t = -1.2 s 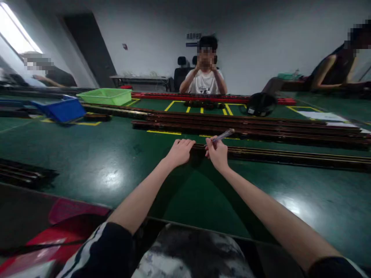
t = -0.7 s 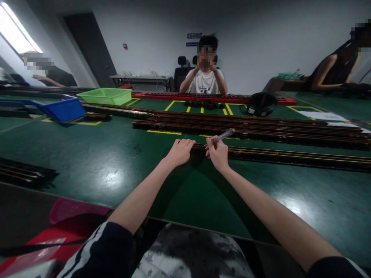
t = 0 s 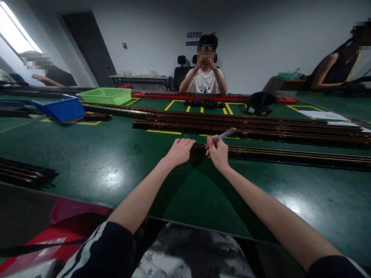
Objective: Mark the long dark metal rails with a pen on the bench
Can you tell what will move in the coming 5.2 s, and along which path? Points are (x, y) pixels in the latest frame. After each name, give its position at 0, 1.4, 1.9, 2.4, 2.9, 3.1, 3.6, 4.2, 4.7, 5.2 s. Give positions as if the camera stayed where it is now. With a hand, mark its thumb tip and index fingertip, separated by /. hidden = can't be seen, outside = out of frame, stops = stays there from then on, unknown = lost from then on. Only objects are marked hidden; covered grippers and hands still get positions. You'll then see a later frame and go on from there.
bundle of long dark metal rails: (264, 154) (264, 154) (264, 154) (260, 155) (255, 154) (255, 154) (255, 154) (255, 154) (255, 154) (250, 154)

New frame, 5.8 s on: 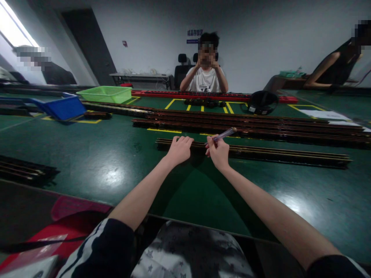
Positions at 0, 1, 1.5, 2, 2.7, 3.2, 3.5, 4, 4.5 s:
bundle of long dark metal rails: (245, 152) (245, 152) (245, 152) (242, 152) (236, 152) (235, 152) stops
left hand: (188, 146)/(194, 142) (196, 149)/(193, 142) (196, 148)/(193, 143) (194, 148)/(192, 143) (189, 147)/(196, 141) (188, 146)/(194, 141) (187, 146)/(193, 141) (194, 149)/(193, 143) (195, 148)/(192, 143)

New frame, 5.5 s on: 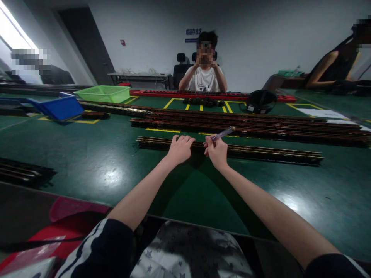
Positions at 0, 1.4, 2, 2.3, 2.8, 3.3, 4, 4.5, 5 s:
bundle of long dark metal rails: (224, 150) (223, 150) (219, 150) (217, 150) (214, 150) (214, 150) (211, 149) stops
left hand: (187, 146)/(194, 141) (195, 148)/(193, 142) (193, 148)/(191, 142) (192, 147)/(191, 142) (189, 147)/(194, 141) (188, 147)/(193, 141) (185, 147)/(192, 141) (188, 147)/(192, 141) (194, 148)/(192, 143)

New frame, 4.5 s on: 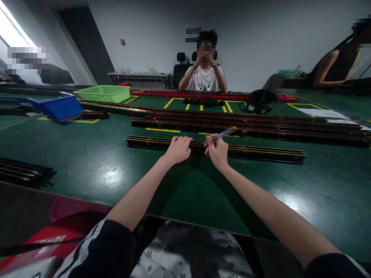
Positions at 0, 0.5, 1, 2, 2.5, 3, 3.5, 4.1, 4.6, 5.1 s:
bundle of long dark metal rails: (212, 149) (211, 148) (208, 149) (200, 148) (200, 147) (200, 147) (198, 148) (193, 147) (190, 147) (190, 147)

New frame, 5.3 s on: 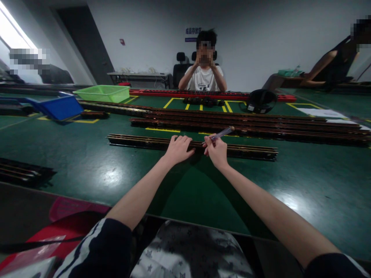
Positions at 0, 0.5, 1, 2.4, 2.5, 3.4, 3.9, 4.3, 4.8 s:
bundle of long dark metal rails: (190, 147) (190, 146) (187, 146) (186, 146) (186, 146) (182, 145) stops
left hand: (195, 148)/(192, 142) (194, 147)/(192, 142) (191, 147)/(192, 142) (191, 146)/(193, 141) (191, 146)/(193, 141) (187, 145)/(192, 140) (186, 146)/(194, 140) (192, 148)/(194, 140) (194, 147)/(193, 142)

